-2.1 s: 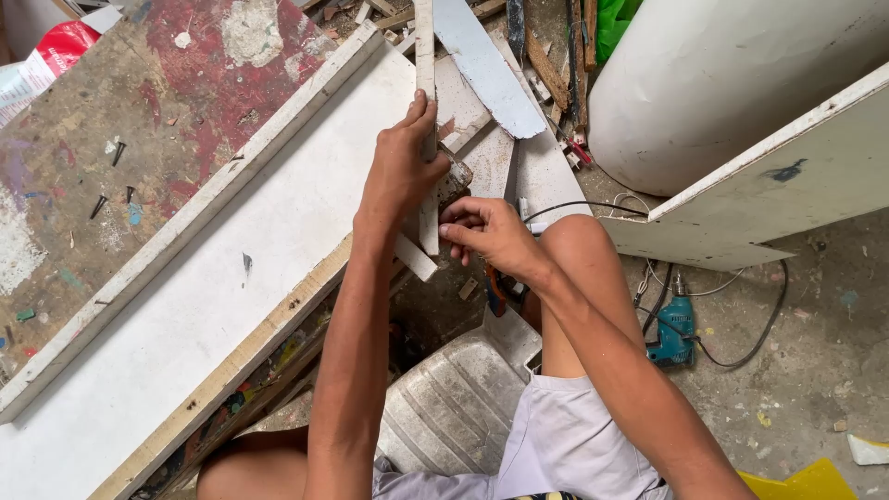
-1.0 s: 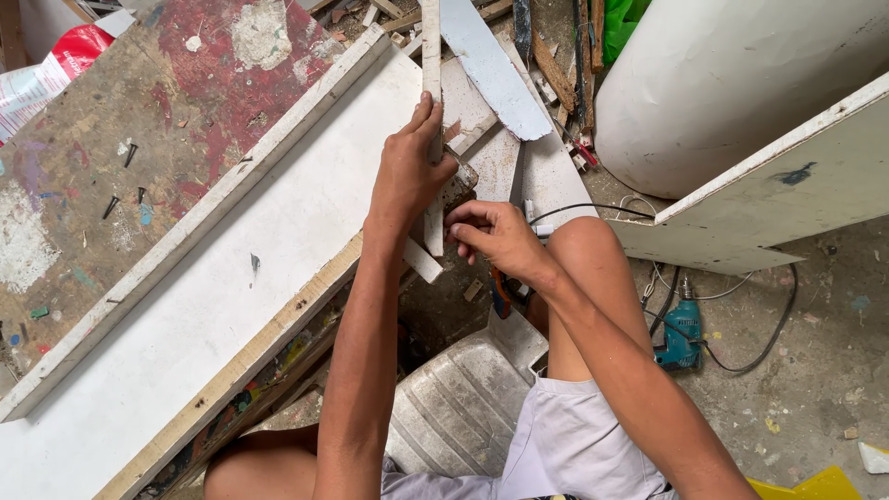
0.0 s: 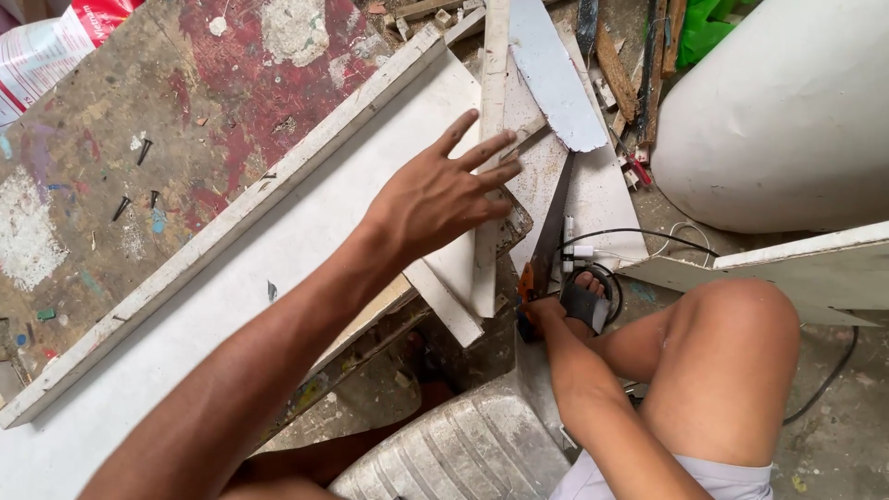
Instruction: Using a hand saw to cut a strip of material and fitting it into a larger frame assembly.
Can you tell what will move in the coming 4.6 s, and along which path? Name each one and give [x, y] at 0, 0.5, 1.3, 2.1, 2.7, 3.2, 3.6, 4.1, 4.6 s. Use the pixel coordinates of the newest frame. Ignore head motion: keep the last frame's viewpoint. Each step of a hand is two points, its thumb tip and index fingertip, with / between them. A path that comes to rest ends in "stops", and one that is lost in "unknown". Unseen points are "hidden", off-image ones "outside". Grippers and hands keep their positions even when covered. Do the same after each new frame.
white wooden strip: [492, 139] [467, 202] [339, 232] [357, 267] [357, 272] [359, 269] [360, 266] stops
hand saw with orange handle: [546, 247] [553, 240] hidden [512, 239] [501, 189] [502, 244] [503, 242] [507, 209] [506, 206]
left hand: [460, 210]/[519, 212] [509, 188]/[503, 169] [452, 158]/[442, 194] [452, 162]/[454, 199] [452, 168]/[456, 204] [454, 162]/[457, 201] [455, 162]/[458, 198] [456, 164]/[459, 203] [465, 154]/[465, 184]
right hand: [543, 281]/[547, 301] [521, 309]/[530, 318] unknown

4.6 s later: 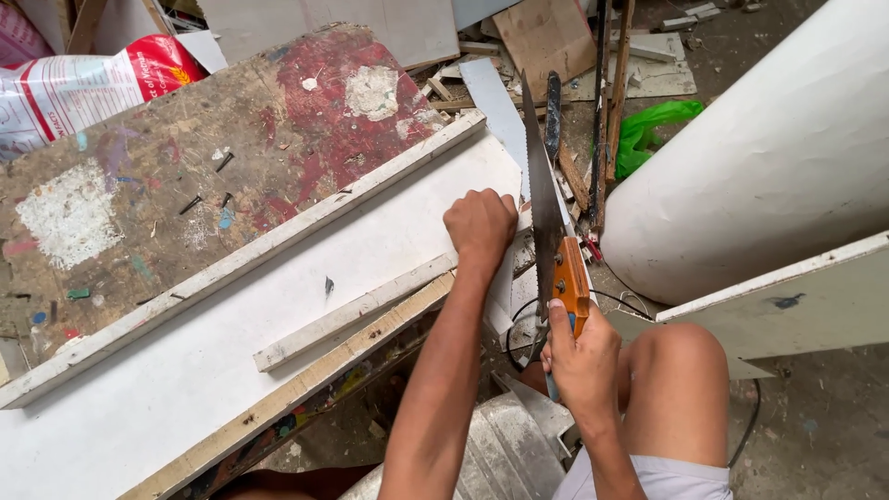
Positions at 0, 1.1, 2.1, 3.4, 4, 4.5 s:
hand saw with orange handle: [549, 229] [553, 255] [551, 215] [542, 199] [555, 185] [570, 206]
left hand: [495, 203]/[493, 225] [504, 203]/[496, 221] [505, 198]/[495, 215] [506, 196]/[501, 218] [510, 207]/[500, 226] [524, 224]/[510, 232]
right hand: [557, 301]/[554, 320] [561, 329]/[557, 364] [557, 299]/[552, 322] [558, 276]/[555, 301] [571, 248]/[569, 272] [571, 279]/[564, 298]

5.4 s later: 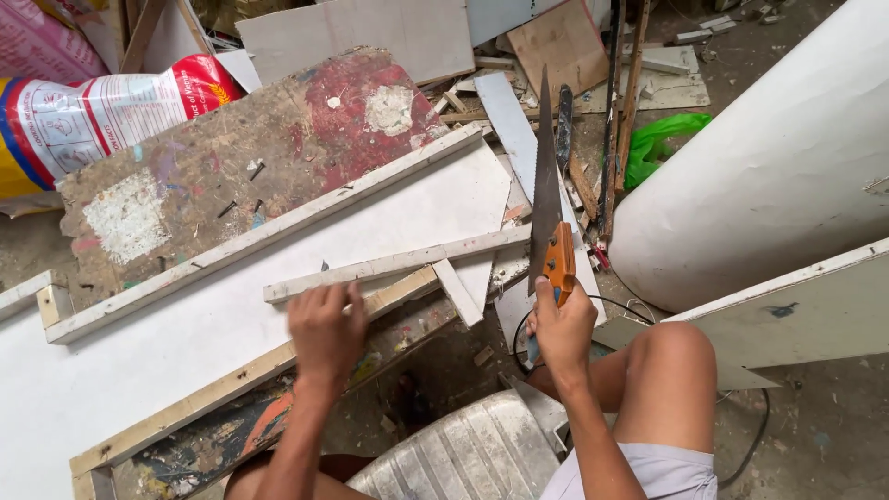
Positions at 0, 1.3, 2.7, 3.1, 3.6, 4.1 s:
white wooden strip: [400, 262] [401, 262] [416, 261] [417, 249] [417, 249] [420, 221]
hand saw with orange handle: [547, 211] [557, 276] [562, 273] [567, 273] [640, 289] [638, 293]
white panel with wooden frame: [271, 292] [292, 282] [292, 282] [252, 314] [243, 252] [252, 250]
left hand: [371, 286]/[357, 308] [506, 198]/[504, 225] [510, 202]/[508, 215] [275, 342]/[273, 351] [248, 283]/[241, 295] [458, 218]/[438, 221]
right hand: [544, 279]/[538, 297] [561, 336]/[563, 366] [567, 350]/[567, 368] [572, 348]/[584, 376] [655, 382]/[676, 444] [645, 385]/[661, 427]

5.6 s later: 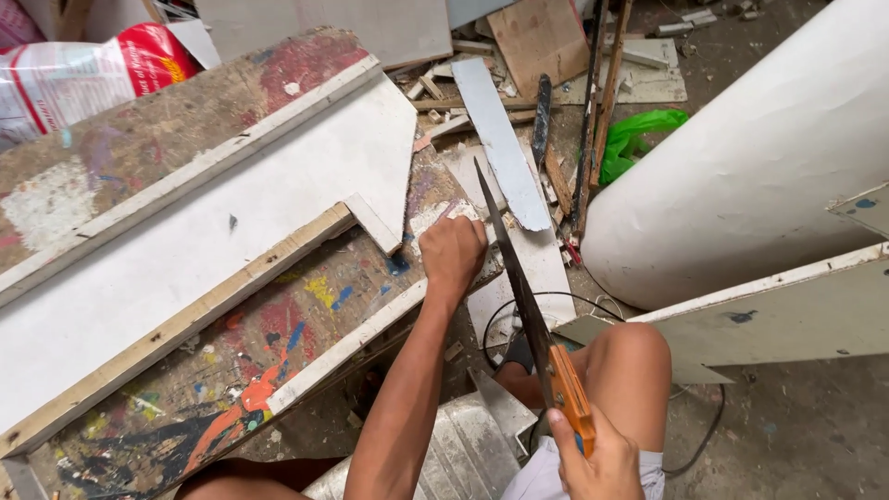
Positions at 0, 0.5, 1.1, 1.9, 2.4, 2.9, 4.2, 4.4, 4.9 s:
white wooden strip: [386, 317] [393, 315] [394, 315] [396, 318] [397, 319] [398, 331] [384, 315] [389, 312] [384, 307]
hand saw with orange handle: [536, 326] [542, 306] [528, 243] [571, 341] [548, 309] [566, 302] [513, 212] [527, 238] [504, 189]
left hand: [464, 225]/[467, 248] [465, 226]/[468, 249] [469, 227]/[467, 248] [466, 225]/[472, 250] [466, 223]/[469, 250] [484, 212]/[471, 246] [479, 229]/[474, 252] stops
right hand: [558, 412]/[553, 419] [566, 386]/[562, 403] [540, 310]/[549, 354] [592, 406]/[602, 425] [573, 374]/[585, 407] [620, 390]/[616, 413] [541, 305]/[543, 296] [547, 325]/[550, 314] [532, 264]/[536, 256]

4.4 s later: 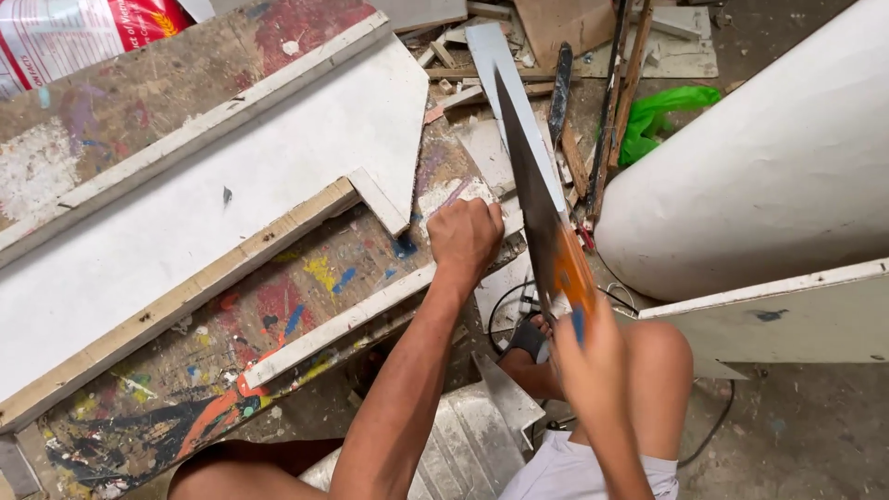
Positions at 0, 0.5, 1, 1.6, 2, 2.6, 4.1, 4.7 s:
hand saw with orange handle: [542, 222] [518, 167] [573, 350] [519, 175] [584, 352] [561, 320] [572, 369] [585, 374]
right hand: [560, 318]/[563, 305] [545, 251]/[550, 242] [564, 287]/[560, 293] [546, 252]/[545, 242] [575, 359]/[573, 342] [575, 382]/[579, 363] [605, 452]/[607, 414] [602, 440]/[596, 403]

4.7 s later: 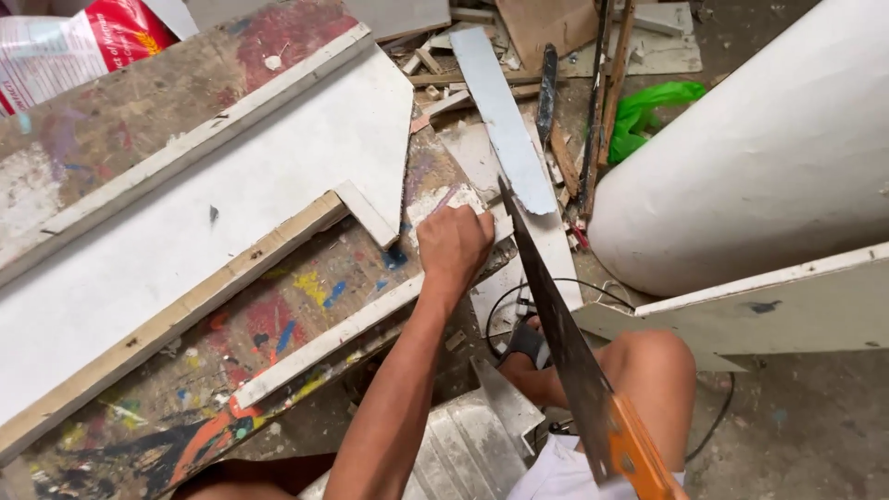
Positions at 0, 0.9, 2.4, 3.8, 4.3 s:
white wooden strip: [376, 310] [380, 306] [379, 301] [376, 340] [350, 93]
hand saw with orange handle: [583, 375] [520, 178] [544, 270] [497, 294] [491, 309]
left hand: [472, 211]/[470, 238] [483, 217]/[471, 228] [475, 213]/[466, 229] [424, 311]/[400, 296] [359, 129]/[380, 121]
right hand: [602, 441]/[595, 403] [543, 275]/[536, 277] [571, 365]/[567, 350] [483, 351]/[489, 347] [461, 363]/[467, 358]

